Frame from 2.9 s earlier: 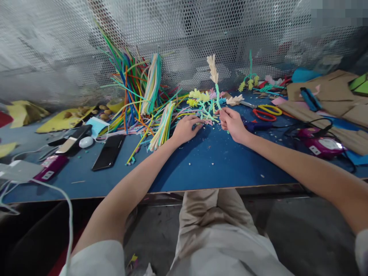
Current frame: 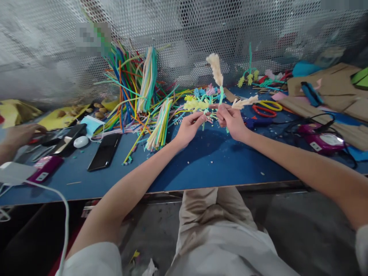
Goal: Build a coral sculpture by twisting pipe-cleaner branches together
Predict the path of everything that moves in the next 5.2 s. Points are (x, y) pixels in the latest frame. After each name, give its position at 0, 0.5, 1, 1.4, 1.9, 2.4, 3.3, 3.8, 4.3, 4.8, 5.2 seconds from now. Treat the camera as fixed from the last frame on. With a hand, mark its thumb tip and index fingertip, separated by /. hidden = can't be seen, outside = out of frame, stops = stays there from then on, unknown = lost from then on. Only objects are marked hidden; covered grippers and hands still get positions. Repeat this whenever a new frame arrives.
green pipe-cleaner coral with peach and yellow tips: (221, 100) (215, 104) (213, 104) (212, 103) (212, 102) (212, 102) (212, 101) (212, 101) (209, 106) (209, 107) (207, 103)
short green pipe-cleaner piece: (204, 123) (207, 125) (206, 126) (207, 127) (200, 127) (202, 127) (201, 123) (211, 119) (210, 122) (206, 125) (203, 123)
left hand: (209, 116)/(210, 119) (209, 116)/(205, 119) (207, 116)/(203, 113) (207, 117)/(202, 113) (206, 113)/(204, 114) (206, 114)/(205, 112) (204, 114)/(202, 115) (202, 117)/(199, 108) (206, 119)/(205, 113) (206, 119)/(206, 118) (199, 110)/(197, 114)
right hand: (219, 105)/(209, 110) (214, 110)/(208, 112) (213, 110)/(212, 118) (213, 110)/(211, 118) (213, 110)/(212, 118) (213, 110)/(211, 118) (213, 109)/(211, 117) (218, 104)/(215, 111) (214, 110)/(213, 117) (213, 112)/(214, 117) (213, 117)/(211, 111)

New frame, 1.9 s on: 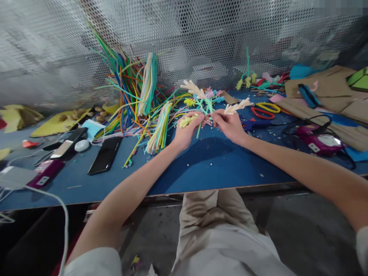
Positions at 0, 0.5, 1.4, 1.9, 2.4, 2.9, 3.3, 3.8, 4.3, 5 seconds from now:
short green pipe-cleaner piece: (200, 130) (201, 130) (200, 126) (210, 122) (209, 125) (206, 127) (202, 125) (202, 128) hidden hidden
left hand: (204, 116)/(202, 117) (205, 117)/(203, 115) (203, 117)/(201, 118) (201, 120)/(198, 111) (205, 122)/(204, 116) (205, 122)/(205, 121) (198, 113)/(196, 117) (200, 117)/(198, 120) (200, 124)/(201, 123) (206, 126)/(204, 123)
right hand: (211, 113)/(211, 121) (212, 113)/(210, 121) (212, 112)/(209, 120) (216, 107)/(214, 114) (213, 113)/(212, 120) (211, 115)/(213, 120) (211, 120)/(209, 114) (205, 131)/(200, 131) (209, 124)/(204, 127) (212, 116)/(211, 117)

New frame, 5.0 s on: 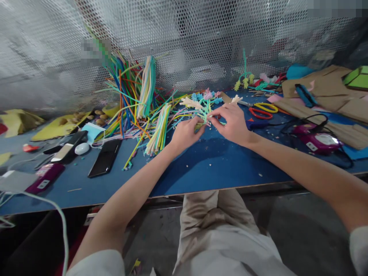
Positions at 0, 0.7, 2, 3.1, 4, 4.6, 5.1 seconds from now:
green pipe-cleaner coral with peach and yellow tips: (206, 112) (204, 112) (212, 110) (206, 108) (198, 107) (198, 108) (199, 111)
short green pipe-cleaner piece: hidden (210, 120) (202, 113) (203, 112) (204, 118) stops
left hand: (205, 127)/(203, 124) (201, 123)/(199, 125) (207, 124)/(205, 129) (205, 118)/(205, 122) (199, 114)/(199, 118) (194, 114)/(194, 117) (200, 119)/(199, 126)
right hand: (210, 117)/(209, 118) (209, 121)/(204, 117) (205, 118)/(203, 122) (207, 118)/(213, 122) (208, 116)/(199, 115) (212, 119)/(211, 109) (214, 121)/(209, 112)

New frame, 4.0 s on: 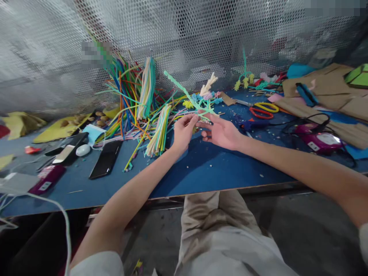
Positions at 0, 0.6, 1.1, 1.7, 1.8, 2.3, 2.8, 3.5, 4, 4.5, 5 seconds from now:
green pipe-cleaner coral with peach and yellow tips: (198, 107) (198, 109) (199, 111) (201, 112) (202, 113) (210, 115) (208, 114) (210, 115) (208, 114) (205, 114) (209, 113)
short green pipe-cleaner piece: (204, 119) (204, 119) (206, 120) (211, 122) (212, 123) (215, 125) (212, 122) (211, 124) hidden hidden hidden
left hand: (199, 115)/(199, 118) (194, 115)/(195, 118) (200, 120)/(199, 126) (203, 123)/(201, 126) (205, 125)/(202, 128) (210, 131)/(206, 133) (209, 130)/(205, 132) (210, 130)/(206, 135) (208, 127)/(203, 133) (202, 120)/(199, 124) (208, 123)/(205, 126)
right hand: (208, 117)/(199, 116) (212, 120)/(212, 110) (214, 121)/(209, 112) (209, 124)/(205, 119) (207, 126)/(204, 120) (207, 132)/(209, 129) (207, 128)/(210, 127) (210, 128)/(205, 125) (209, 125)/(208, 125) (211, 127)/(206, 129) (206, 121)/(208, 122)

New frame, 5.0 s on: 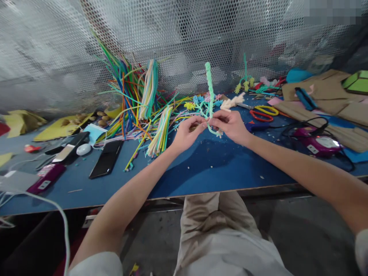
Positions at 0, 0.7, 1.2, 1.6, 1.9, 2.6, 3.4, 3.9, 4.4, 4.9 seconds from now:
green pipe-cleaner coral with peach and yellow tips: (211, 114) (210, 115) (215, 115) (218, 121) (218, 122) (207, 116) (206, 115) (204, 116) (200, 117) (199, 116)
left hand: (209, 124)/(207, 127) (211, 126)/(207, 128) (213, 129)/(209, 131) (216, 134)/(212, 138) (217, 133)/(212, 136) (205, 120)/(202, 123) (202, 120)/(202, 122) (207, 127)/(208, 126) (208, 127)/(206, 122) (210, 127)/(208, 125)
right hand: (208, 122)/(210, 124) (209, 127)/(210, 125) (208, 125)/(209, 119) (213, 127)/(212, 127) (210, 124)/(211, 125) (215, 126)/(210, 127) (210, 126)/(207, 123) (212, 126)/(211, 125) (211, 122)/(214, 123) (208, 127)/(203, 126)

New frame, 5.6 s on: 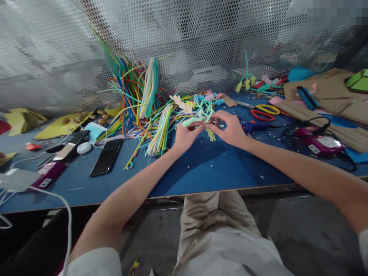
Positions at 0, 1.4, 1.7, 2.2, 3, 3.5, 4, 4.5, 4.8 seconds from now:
green pipe-cleaner coral with peach and yellow tips: (202, 118) (206, 121) (203, 120) (204, 122) (204, 124) (205, 126) (206, 123) stops
left hand: (208, 125)/(205, 125) (210, 127)/(204, 130) (207, 121)/(201, 131) (206, 122)/(200, 135) (207, 125)/(206, 125) (209, 126)/(207, 131) (216, 134)/(211, 130) (209, 126)/(207, 121) (209, 128)/(211, 128)
right hand: (207, 126)/(209, 123) (207, 127)/(209, 127) (205, 126)/(206, 125) (209, 129)/(208, 132) (213, 129)/(210, 129) (212, 129)/(210, 133) (213, 127)/(210, 130) (214, 126)/(214, 128) (216, 124)/(215, 127)

